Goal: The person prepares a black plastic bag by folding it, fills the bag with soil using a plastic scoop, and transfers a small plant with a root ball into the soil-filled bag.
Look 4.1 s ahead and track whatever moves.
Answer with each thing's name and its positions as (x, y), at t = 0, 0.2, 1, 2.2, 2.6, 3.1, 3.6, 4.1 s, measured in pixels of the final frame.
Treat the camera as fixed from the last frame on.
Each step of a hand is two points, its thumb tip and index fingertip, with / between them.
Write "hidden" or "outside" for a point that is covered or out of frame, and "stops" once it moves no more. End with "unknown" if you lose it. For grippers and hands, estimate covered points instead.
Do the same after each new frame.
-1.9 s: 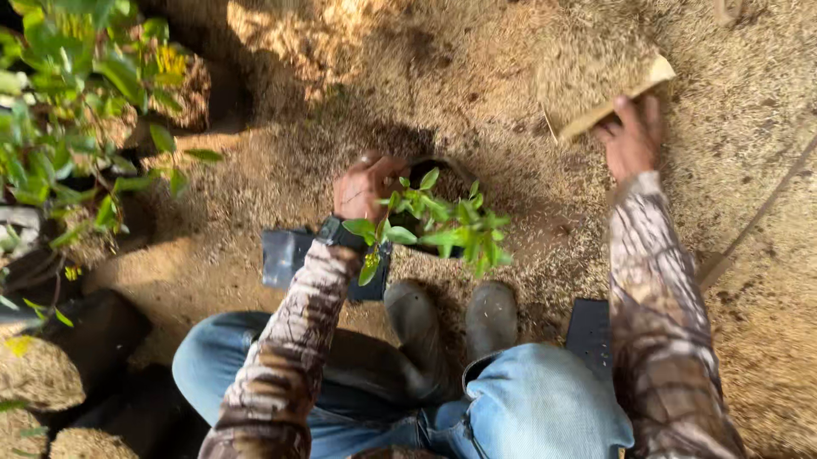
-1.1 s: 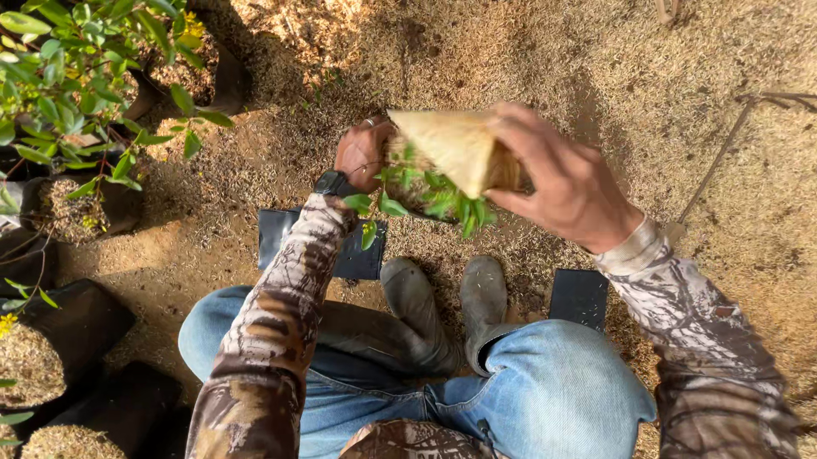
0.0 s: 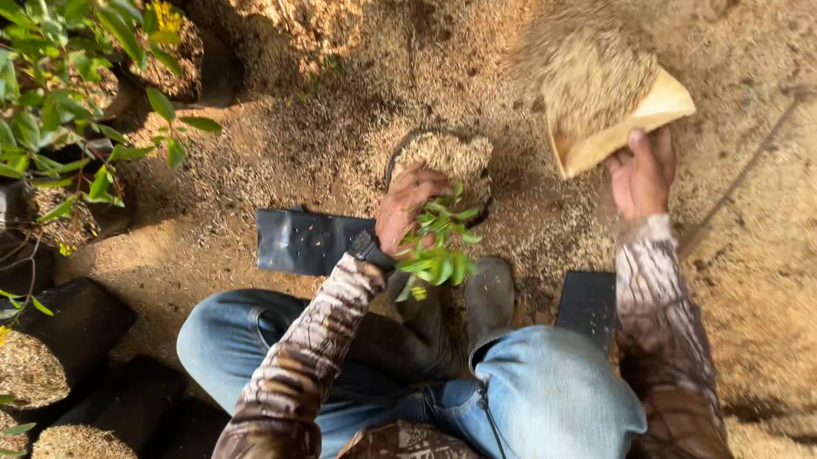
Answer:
cream plastic scoop: (613, 108) (565, 189) (578, 166) (642, 212) stops
black plastic bag filled with soil: (440, 172) (433, 175) (442, 167) (439, 174) (439, 165) (427, 145) (433, 166) (456, 165)
small green leafy plant: (438, 242) (446, 247) (460, 189) (446, 186) (463, 159) (449, 153) (445, 164) (469, 153)
left hand: (452, 221)/(450, 193) (451, 230)/(452, 197) (451, 195)/(449, 169) (446, 194)/(442, 172) (427, 207)/(428, 187) (425, 207)/(434, 201) (393, 169)/(388, 168) (413, 172)/(404, 179)
right hand: (632, 136)/(649, 106) (602, 208)/(621, 161) (578, 166)/(633, 132) (478, 158)/(478, 151) (483, 224)/(470, 200) (471, 204)/(470, 185) (487, 182)/(485, 161) (502, 167)/(507, 162)

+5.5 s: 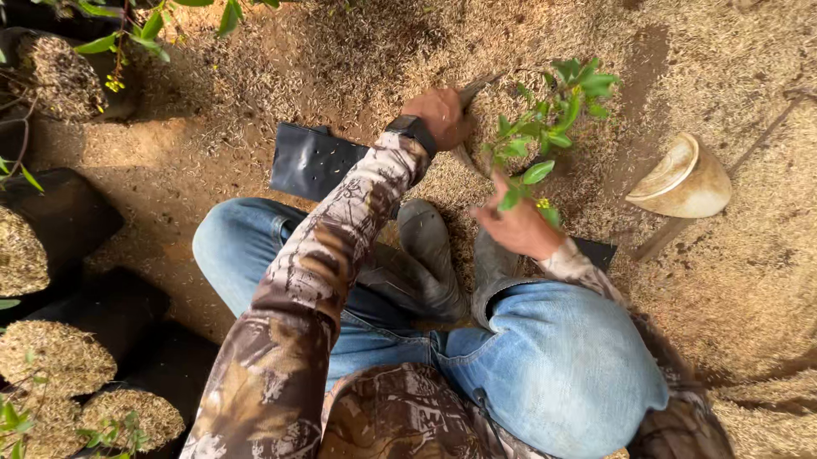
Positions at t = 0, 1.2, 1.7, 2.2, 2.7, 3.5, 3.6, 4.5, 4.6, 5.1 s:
black plastic bag filled with soil: (508, 125) (502, 124) (496, 117) (498, 115) (479, 137) (492, 113) (494, 115) (471, 108) (475, 115) (482, 116)
small green leafy plant: (549, 121) (535, 115) (541, 128) (533, 142) (529, 149) (532, 130) (510, 118) (491, 105) (490, 120) (499, 111)
left hand: (469, 116)/(456, 109) (465, 107)/(443, 114) (453, 119)/(439, 132) (464, 107)/(441, 112) (465, 94)/(457, 88) (442, 90)/(424, 77) (450, 93)/(436, 71) (447, 171)/(457, 161) (452, 175)/(461, 155) (436, 94)/(430, 107)
right hand: (476, 208)/(489, 161) (473, 194)/(477, 154) (447, 166)/(460, 129) (440, 161)/(453, 132) (541, 149)/(537, 137) (531, 122)/(539, 118) (534, 131)/(543, 129) (490, 173)/(493, 162) (496, 174)/(500, 165) (531, 114)/(537, 128)

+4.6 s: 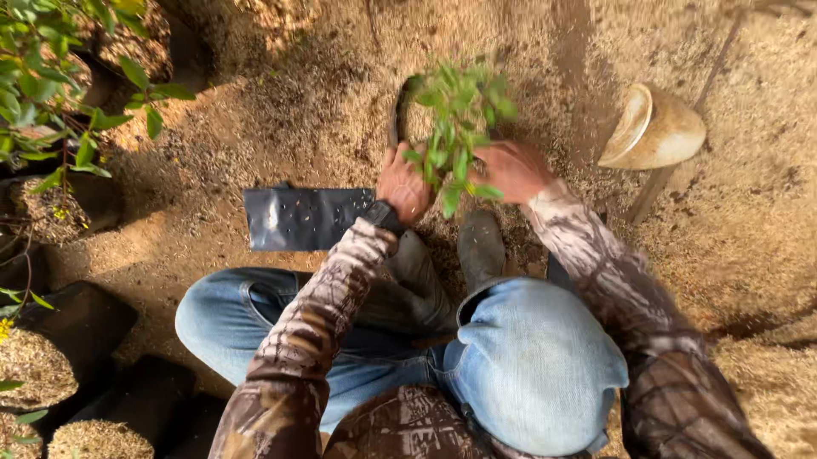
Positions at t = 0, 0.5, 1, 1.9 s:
cream plastic scoop: (654, 131) (654, 131) (707, 108) (620, 179)
black plastic bag filled with soil: (442, 121) (449, 121) (463, 110) (468, 125)
small green leafy plant: (457, 124) (464, 113) (488, 128) (473, 163)
left hand: (429, 183)/(435, 162) (399, 109)/(395, 122) (404, 116)/(389, 129) (434, 154)/(422, 89)
right hand: (472, 175)/(476, 165) (496, 110)/(505, 123) (625, 102)/(635, 88) (663, 188)/(636, 181)

